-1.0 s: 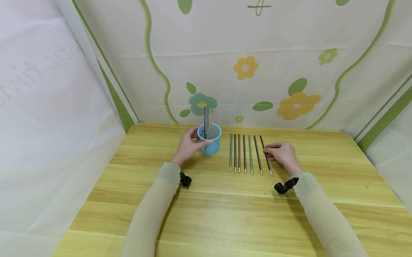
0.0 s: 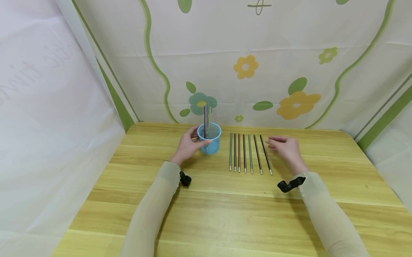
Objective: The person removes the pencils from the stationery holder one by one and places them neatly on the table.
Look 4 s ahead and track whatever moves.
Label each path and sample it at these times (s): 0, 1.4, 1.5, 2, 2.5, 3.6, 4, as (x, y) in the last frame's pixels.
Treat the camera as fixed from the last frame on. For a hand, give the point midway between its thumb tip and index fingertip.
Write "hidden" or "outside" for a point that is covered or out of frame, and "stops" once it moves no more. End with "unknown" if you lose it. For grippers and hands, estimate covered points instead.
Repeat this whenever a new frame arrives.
right hand: (269, 139) (245, 134) (242, 134) (232, 134) (224, 127) (209, 120) unknown

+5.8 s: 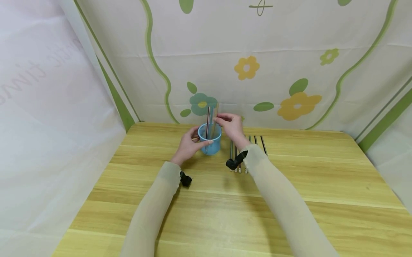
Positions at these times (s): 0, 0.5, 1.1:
yellow pencil: (214, 124) (216, 119) (221, 114)
right hand: (215, 116) (216, 113) (223, 107)

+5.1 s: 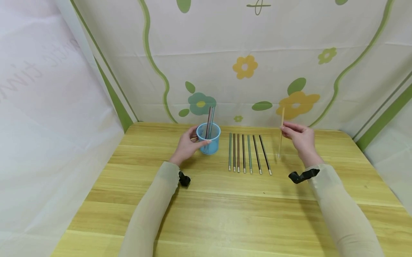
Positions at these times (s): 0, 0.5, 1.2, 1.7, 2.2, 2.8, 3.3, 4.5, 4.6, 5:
yellow pencil: (281, 133) (282, 142) (276, 151) (274, 154) stops
right hand: (285, 125) (284, 133) (277, 143) (273, 145) (272, 146) (272, 146) (273, 145) (264, 133) (260, 132) (236, 126)

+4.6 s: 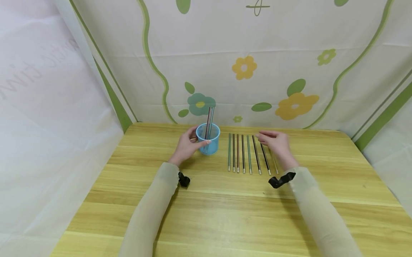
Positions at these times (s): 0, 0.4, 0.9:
right hand: (259, 132) (236, 126) (217, 122)

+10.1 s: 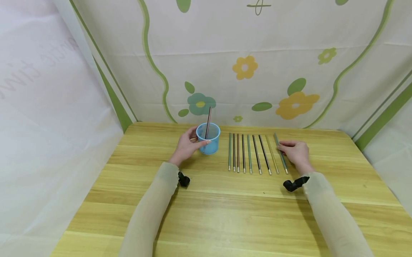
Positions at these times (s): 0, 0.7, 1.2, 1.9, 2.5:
right hand: (280, 145) (279, 146) (279, 146) (280, 144) (267, 124)

